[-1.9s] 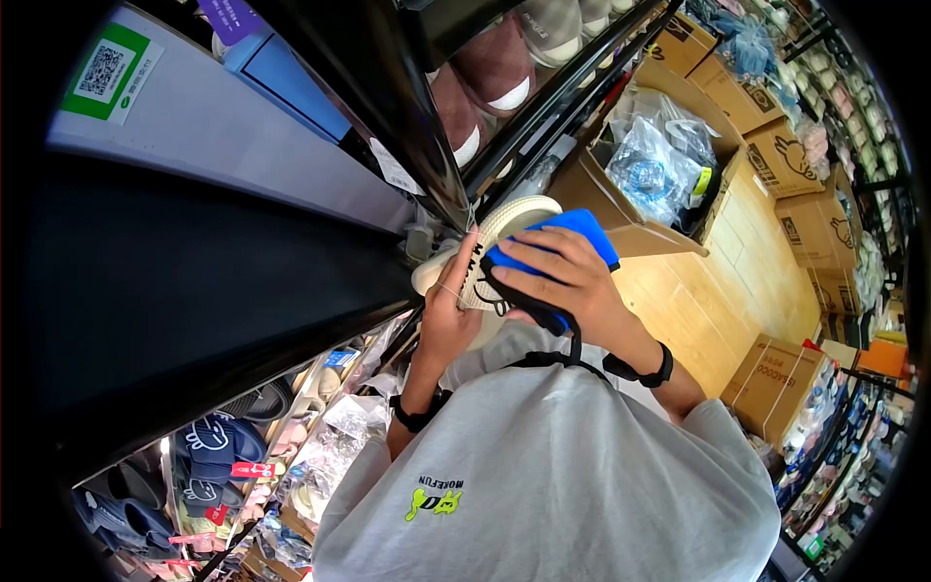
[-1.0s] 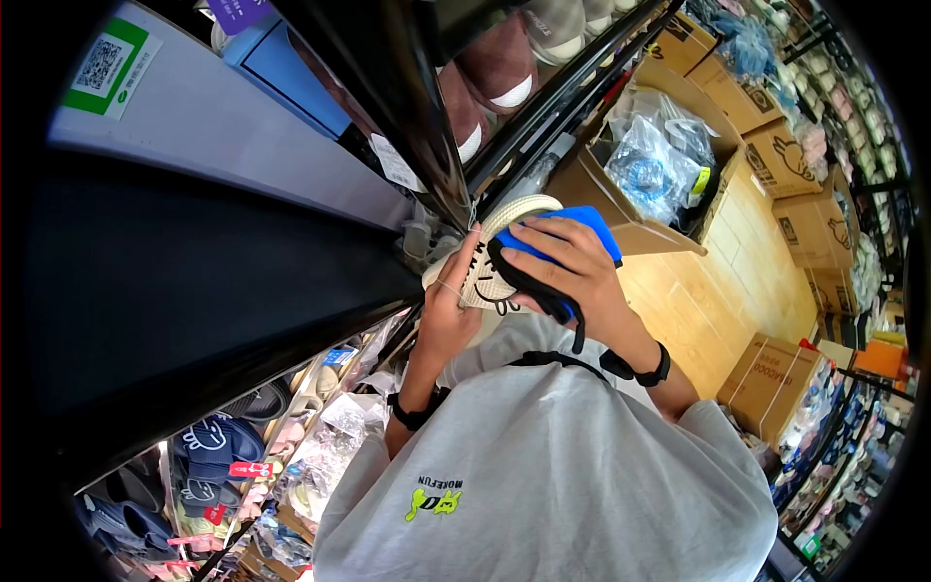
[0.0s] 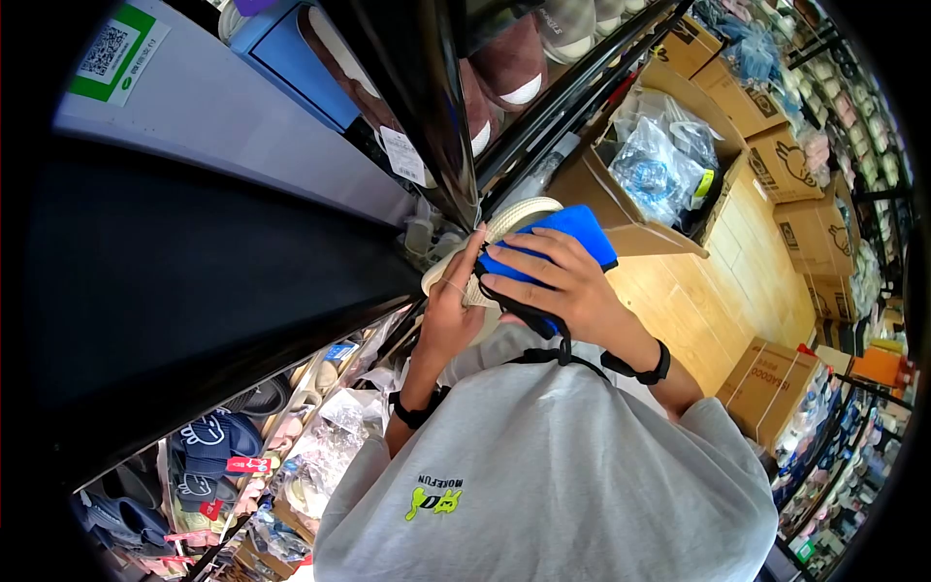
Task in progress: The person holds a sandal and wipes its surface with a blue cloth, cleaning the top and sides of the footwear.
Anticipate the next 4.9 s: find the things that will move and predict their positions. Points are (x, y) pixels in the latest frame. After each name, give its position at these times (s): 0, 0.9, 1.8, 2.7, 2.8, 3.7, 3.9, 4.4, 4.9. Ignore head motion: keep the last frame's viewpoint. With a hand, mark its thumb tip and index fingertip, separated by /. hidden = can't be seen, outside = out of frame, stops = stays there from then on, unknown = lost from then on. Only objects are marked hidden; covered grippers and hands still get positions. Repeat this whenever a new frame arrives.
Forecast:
left hand: (471, 289)/(478, 220) (463, 293)/(464, 223) (461, 292)/(458, 225) (458, 294)/(451, 229) (458, 294)/(452, 227) (469, 288)/(457, 219) (470, 287)/(455, 217) (468, 293)/(449, 219) (474, 291)/(470, 216)

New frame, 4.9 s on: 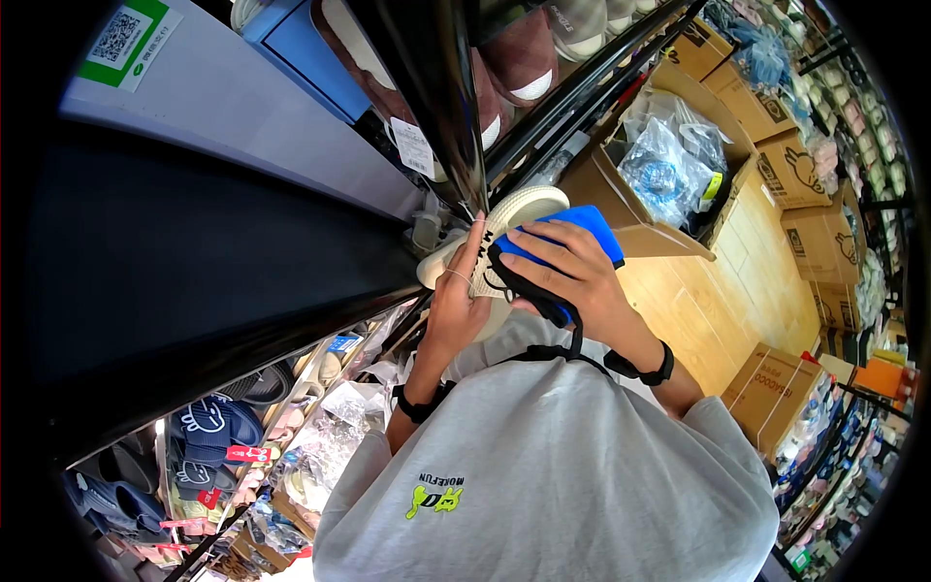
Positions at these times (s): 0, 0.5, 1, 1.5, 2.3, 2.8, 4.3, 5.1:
left hand: (480, 285)/(478, 209) (479, 282)/(475, 212) (483, 281)/(477, 215) (481, 283)/(475, 218) (475, 283)/(473, 211) (478, 283)/(478, 217) (487, 283)/(468, 235) (479, 283)/(477, 225)
right hand: (517, 302)/(504, 258) (515, 309)/(498, 268) (524, 301)/(514, 256) (522, 304)/(510, 260) (511, 306)/(496, 264) (516, 315)/(502, 274) (522, 311)/(510, 265) (515, 329)/(497, 287)

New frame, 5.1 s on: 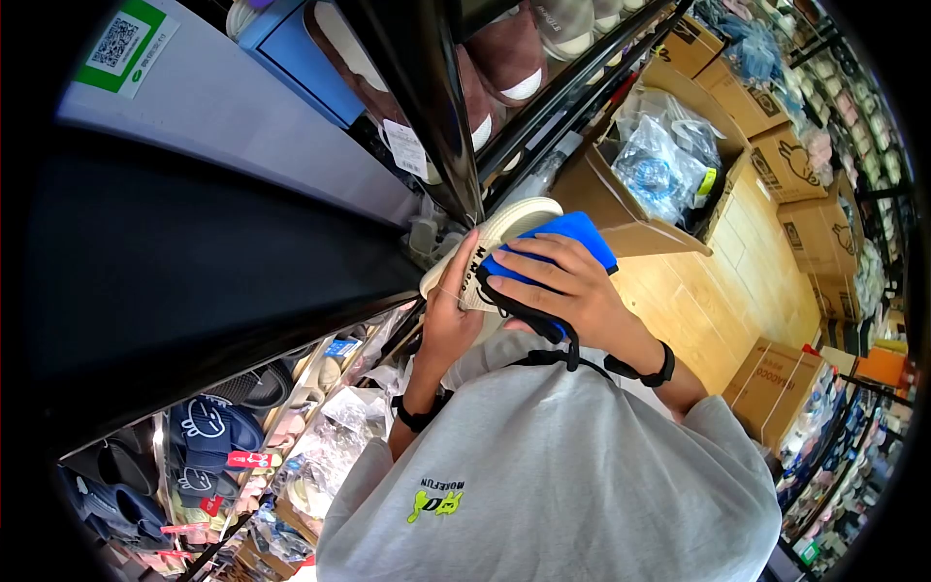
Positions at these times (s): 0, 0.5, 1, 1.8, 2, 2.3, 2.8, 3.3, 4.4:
blue cloth with black trim: (548, 268) (546, 271) (552, 262) (551, 255) (546, 262) (544, 258) (543, 255) (544, 254) (566, 254)
left hand: (474, 283)/(471, 225) (481, 284)/(470, 228) (478, 282)/(466, 235) (476, 274)/(462, 225) (479, 276)/(467, 224) (476, 275)/(467, 223) (477, 276)/(467, 226) (476, 283)/(469, 230) (494, 274)/(477, 222)
right hand: (510, 325)/(491, 283) (507, 329)/(488, 289) (515, 315)/(498, 271) (513, 301)/(498, 260) (512, 310)/(485, 281) (511, 303)/(479, 279) (512, 295)/(482, 266) (514, 299)/(483, 271) (526, 301)/(503, 272)

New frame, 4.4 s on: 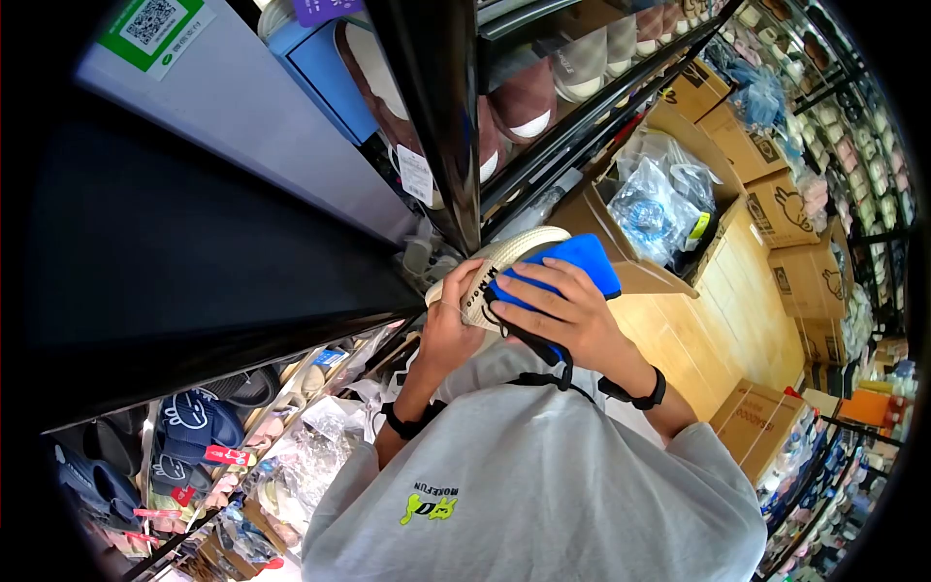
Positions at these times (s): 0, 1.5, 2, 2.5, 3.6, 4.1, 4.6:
pair of cream slide sandals: (484, 279) (478, 282) (481, 278) (480, 273) (478, 265) (557, 248) (610, 247)
blue cloth with black trim: (556, 290) (545, 295) (550, 289) (547, 292) (553, 263) (625, 265) (662, 273)
left hand: (486, 302)/(474, 251) (475, 307)/(468, 255) (482, 302)/(465, 257) (479, 297)/(460, 257) (485, 296)/(472, 229) (561, 291)/(555, 219) (599, 295)/(608, 227)
right hand: (514, 331)/(495, 302) (507, 340)/(486, 315) (516, 332)/(497, 304) (512, 335)/(488, 313) (527, 312)/(494, 284) (595, 311)/(574, 288) (634, 319)/(620, 298)

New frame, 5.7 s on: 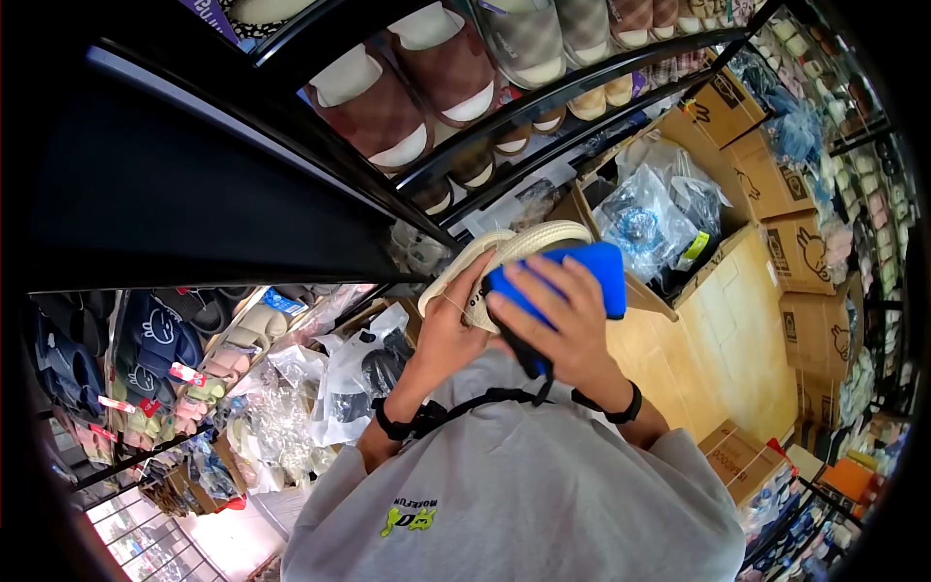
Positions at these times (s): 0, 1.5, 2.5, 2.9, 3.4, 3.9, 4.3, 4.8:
blue cloth with black trim: (554, 295) (545, 310) (519, 308) (523, 305) (532, 298) (535, 304) (542, 308) (525, 325)
left hand: (489, 314)/(490, 247) (482, 315)/(480, 253) (458, 307)/(458, 244) (458, 309)/(465, 246) (458, 315)/(470, 252) (461, 312)/(468, 252) stops
right hand: (501, 332)/(491, 294) (494, 344)/(490, 305) (473, 345)/(459, 325) (481, 331)/(469, 309) (491, 329)/(476, 296) (485, 335)/(483, 306) (490, 335)/(488, 303) (478, 359)/(467, 335)

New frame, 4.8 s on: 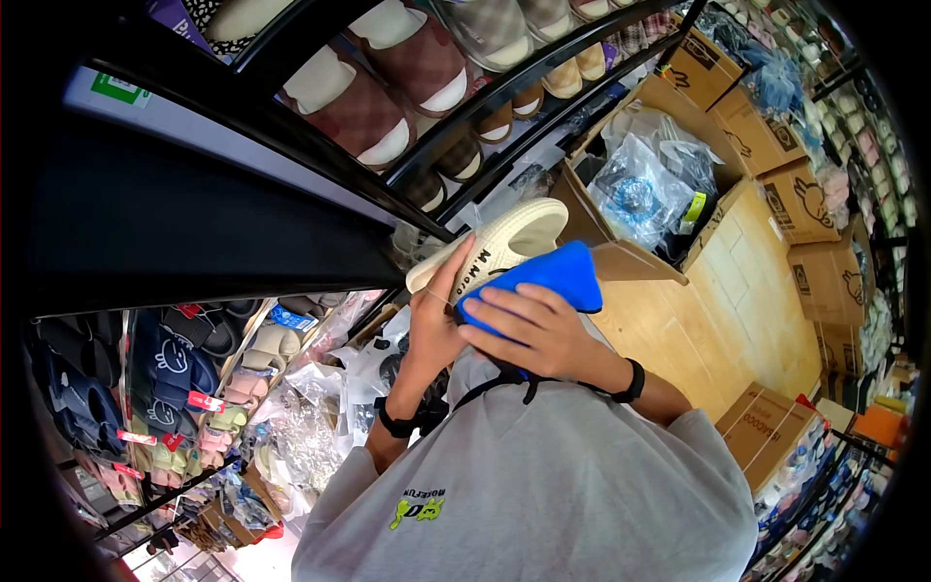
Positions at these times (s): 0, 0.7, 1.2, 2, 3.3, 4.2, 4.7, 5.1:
blue cloth with black trim: (531, 295) (546, 287) (528, 294) (539, 283) (563, 278) (558, 290) stops
left hand: (470, 293)/(466, 230) (472, 286)/(455, 227) (464, 285)/(453, 226) (472, 293)/(472, 231) (478, 287)/(470, 221) (487, 286)/(486, 222) (475, 298)/(487, 220) (485, 287)/(477, 233)
right hand: (489, 338)/(473, 312) (495, 331)/(490, 295) (478, 350)/(465, 313) (493, 332)/(483, 291) (514, 321)/(514, 277) (507, 335)/(502, 296) (504, 343)/(499, 306) (506, 342)/(497, 306)

